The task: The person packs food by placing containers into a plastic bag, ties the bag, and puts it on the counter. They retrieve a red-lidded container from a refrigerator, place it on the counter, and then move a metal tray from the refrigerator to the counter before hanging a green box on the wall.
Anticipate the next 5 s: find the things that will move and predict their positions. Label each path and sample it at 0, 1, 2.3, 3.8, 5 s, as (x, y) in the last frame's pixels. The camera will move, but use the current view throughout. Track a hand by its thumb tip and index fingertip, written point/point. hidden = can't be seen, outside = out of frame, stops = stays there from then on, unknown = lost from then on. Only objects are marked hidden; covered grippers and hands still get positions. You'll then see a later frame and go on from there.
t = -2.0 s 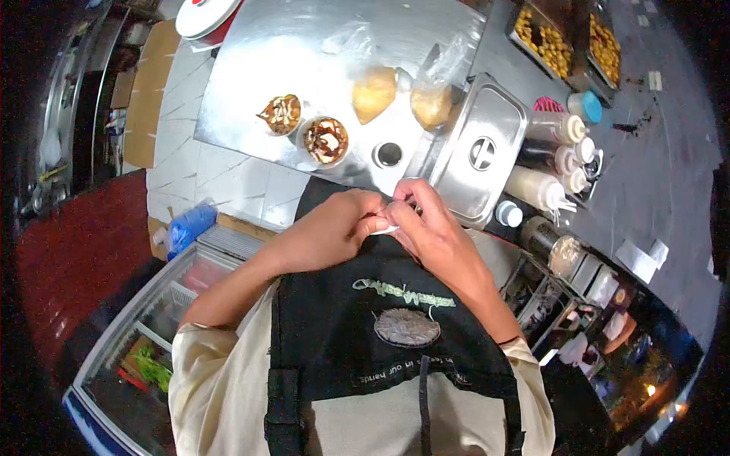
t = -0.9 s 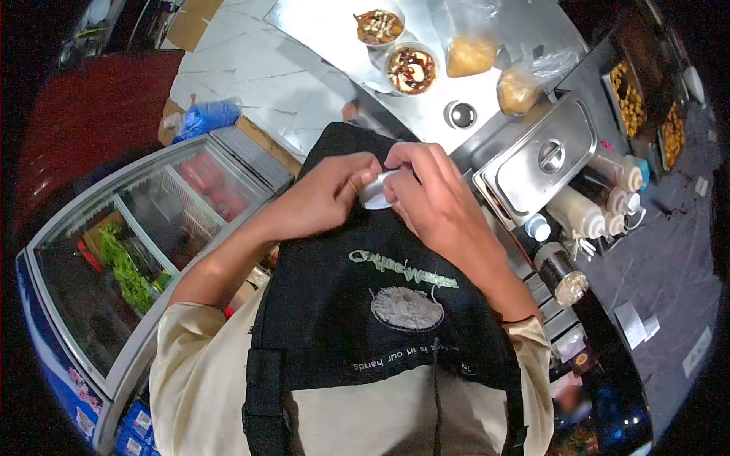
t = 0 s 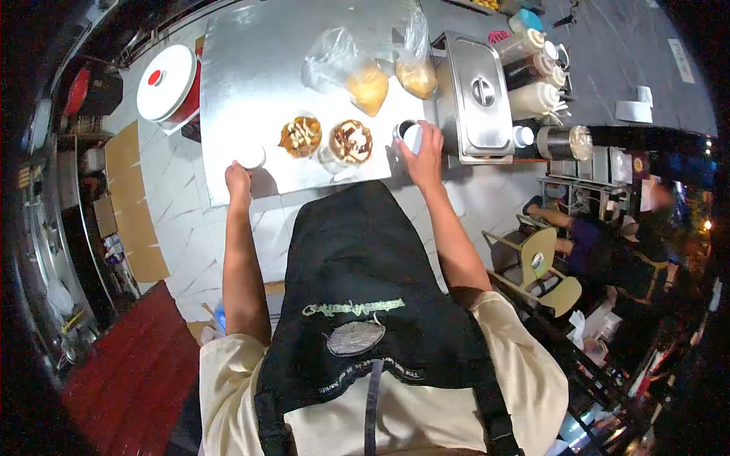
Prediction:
small white round lid: (413, 138) hidden (443, 97) (464, 112) (519, 246)
small white round lid: (250, 155) (226, 148) hidden hidden hidden
left hand: (234, 160)/(247, 167) (230, 151)/(228, 156) (409, 124)/(401, 119) (420, 124)/(428, 107) (581, 227)/(585, 179)
right hand: (400, 144)/(422, 123) (397, 112)/(401, 91) (423, 131)/(419, 135) (419, 129)/(425, 130) (453, 356)/(456, 354)

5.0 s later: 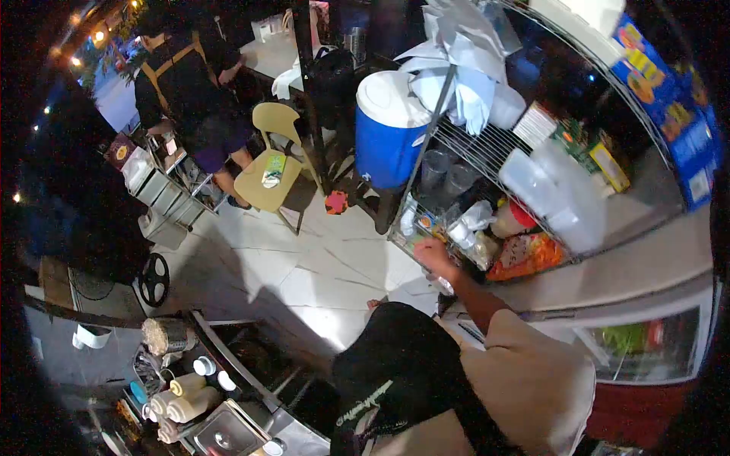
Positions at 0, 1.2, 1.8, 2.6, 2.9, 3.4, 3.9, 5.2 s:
clear plastic tub lid: hidden hidden hidden hidden hidden (524, 82) (327, 146) outside
white plastic carrier bag: hidden hidden (403, 51) (427, 83) (418, 66) (388, 106) (291, 194) outside
left hand: (216, 448)/(200, 454) (411, 64)/(406, 56) (381, 39)/(382, 36) (407, 78)/(408, 80) (397, 54)/(399, 57) (365, 75)/(366, 77) (265, 199)/(265, 199) outside
right hand: (416, 250)/(413, 248) (405, 99)/(411, 96) (539, 146)/(564, 140) (503, 90)/(512, 81) (496, 84)/(505, 75) (523, 93)/(531, 83) (338, 146)/(328, 145) outside

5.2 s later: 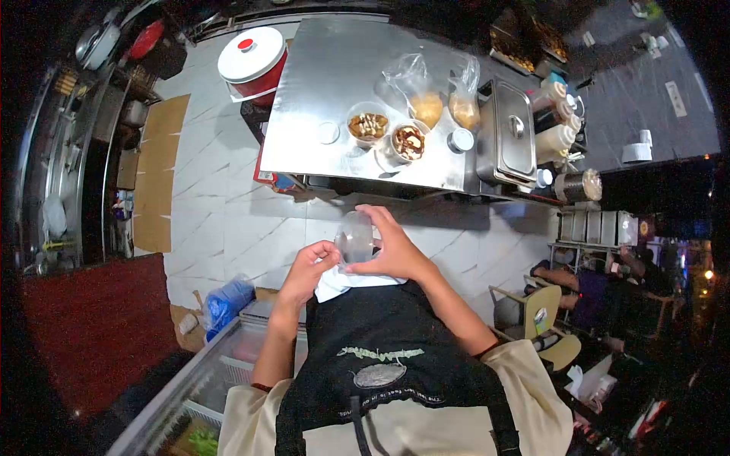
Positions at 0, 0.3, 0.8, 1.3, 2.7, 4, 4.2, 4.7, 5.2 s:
clear tub of caramel-topped food: (366, 127) (366, 127) (366, 127) (366, 127) (355, 123) (344, 119) (344, 119) (358, 112) (358, 112)
clear plastic tub lid: (357, 236) (424, 148) (403, 130) (404, 133) (414, 139) (414, 139) (414, 139) (414, 139) (403, 130)
clear plastic tub lid: (351, 242) (309, 179) (316, 143) (345, 118) (357, 114) (347, 113) (348, 114) (359, 110) (359, 110)
white plastic carrier bag: (351, 282) (310, 218) (304, 156) (318, 129) (329, 138) (327, 131) (324, 138) (295, 127) (345, 155)
left hand: (337, 255)/(336, 256) (285, 193)/(287, 194) (295, 127)/(298, 128) (331, 99)/(332, 104) (349, 110)/(343, 110) (343, 108)/(348, 90) (345, 108)/(346, 92) (305, 101)/(305, 104) (400, 126)/(392, 135)
right hand: (351, 268)/(361, 207) (410, 167)/(436, 125) (389, 138)/(399, 110) (389, 135)/(395, 116) (348, 125)/(365, 85) (339, 116)/(353, 82) (345, 122)/(350, 91) (364, 91)/(376, 71) (413, 114)/(415, 113)

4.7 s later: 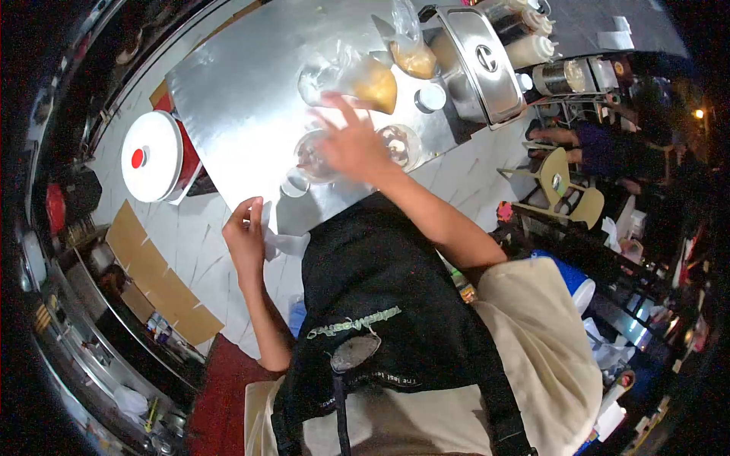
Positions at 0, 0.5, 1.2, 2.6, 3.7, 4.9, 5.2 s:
clear tub of chocolate-drizzled food: (397, 145) (381, 154) (390, 150) (375, 156) stops
clear plastic tub lid: (398, 144) (382, 150) (383, 145) (379, 153) stops
white plastic carrier bag: (281, 237) (344, 217) (401, 195) (425, 283) hidden hidden (344, 307)
white paper receipt: hidden hidden hidden (415, 236) (374, 313) (346, 279) (317, 293)
left hand: (263, 203)/(263, 201) (377, 151)/(371, 160) (371, 140)/(373, 137) (428, 262)/(425, 255) (354, 234)/(350, 225) (399, 233)/(398, 209) (387, 241)/(374, 212)
right hand: (317, 147)/(311, 113) (382, 126)/(381, 120) (388, 132)/(383, 117) (443, 182)/(423, 171) (371, 304)/(362, 296) (426, 244)/(414, 166) (362, 234)/(341, 201)

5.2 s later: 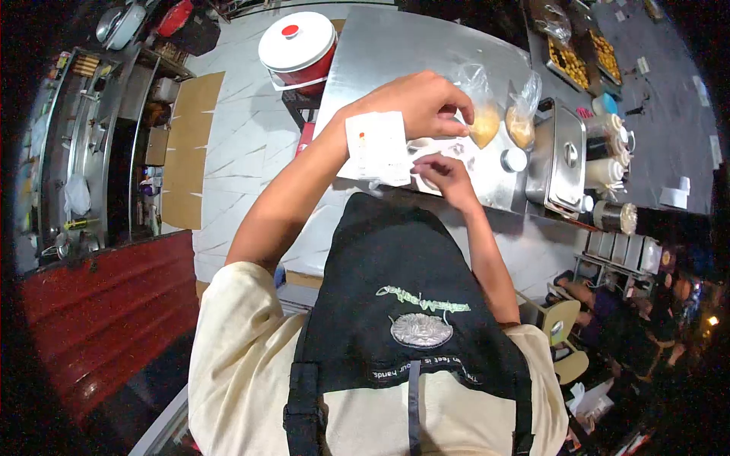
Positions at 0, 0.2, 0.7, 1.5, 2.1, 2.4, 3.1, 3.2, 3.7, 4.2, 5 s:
white plastic carrier bag: (382, 180) (397, 165) (368, 177) (374, 137) (376, 119) (453, 128) (477, 266) (484, 267) (548, 288) (460, 248) (308, 144)
white paper receipt: (378, 147) (365, 141) (338, 120) (267, 177) hidden hidden (542, 191) (546, 201) (449, 218) (357, 233) (200, 224)
left hand: (466, 134)/(466, 119) (460, 126)/(460, 111) (413, 105)/(415, 95) (313, 107)/(331, 113) (372, 122)/(360, 110) (455, 127)/(456, 95) (498, 238)/(493, 230) (504, 239)/(506, 223) (552, 237)/(551, 225) (406, 223)/(406, 193) (235, 142)/(229, 128)
right hand: (415, 184)/(417, 154) (395, 173)/(409, 139) (376, 204)/(376, 194) (404, 146)/(398, 160) (385, 123)/(385, 111) (460, 137)/(464, 130) (510, 259)/(509, 257) (514, 259)/(518, 255) (541, 327)/(575, 320) (518, 259)/(515, 243) (345, 153)/(343, 138)

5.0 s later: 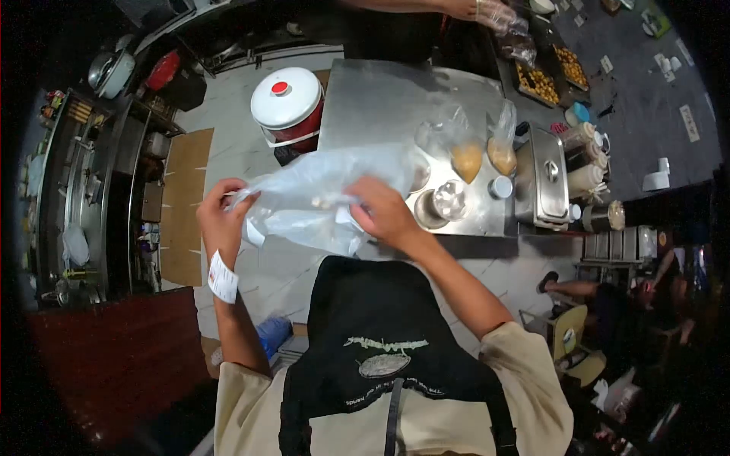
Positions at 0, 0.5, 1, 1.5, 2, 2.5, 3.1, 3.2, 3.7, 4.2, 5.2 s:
clear tub of caramel-topped food: (415, 173) (395, 174) (436, 129) (406, 124) (380, 128) (363, 131) (406, 135) stops
clear tub of chocolate-drizzled food: (444, 204) (444, 204) (444, 204) (444, 204) (444, 204) (444, 204) (444, 204) (444, 204) (456, 192) (371, 113) (385, 108)
clear plastic tub lid: (449, 199) (449, 199) (449, 199) (449, 199) (449, 199) (449, 199) (449, 199) (449, 199) (462, 190) (377, 107) (385, 106)
clear plastic tub lid: (417, 171) (402, 171) (443, 123) (416, 119) (387, 123) (367, 126) (409, 129) (415, 118) (415, 118) hidden hidden
white plastic carrier bag: (319, 199) (293, 153) (319, 90) (389, 100) (363, 99) (377, 121) (381, 112) (384, 113) (402, 109) (388, 123) (385, 111)
white paper receipt: (222, 278) (234, 195) (372, 121) (361, 111) (339, 128) (297, 151) (309, 137) (308, 134) (310, 129) (323, 131) (315, 121)
left hand: (250, 200)/(243, 187) (247, 125)/(242, 121) (393, 72)/(386, 67) (390, 82)/(376, 74) (369, 96)/(365, 90) (333, 107)/(327, 118) (344, 82)/(342, 97) (346, 82)/(337, 96) (362, 82)/(360, 90) (363, 84)/(364, 87) (341, 73)/(334, 82)
right hand: (354, 205)/(350, 192) (398, 195)/(394, 150) (442, 146)/(430, 88) (416, 141)/(418, 84) (357, 167)/(352, 141) (376, 138)/(385, 121) (405, 132)/(406, 129) (426, 114)/(427, 116) (451, 197)/(466, 160) (383, 127)/(386, 88) (445, 129)/(473, 101)

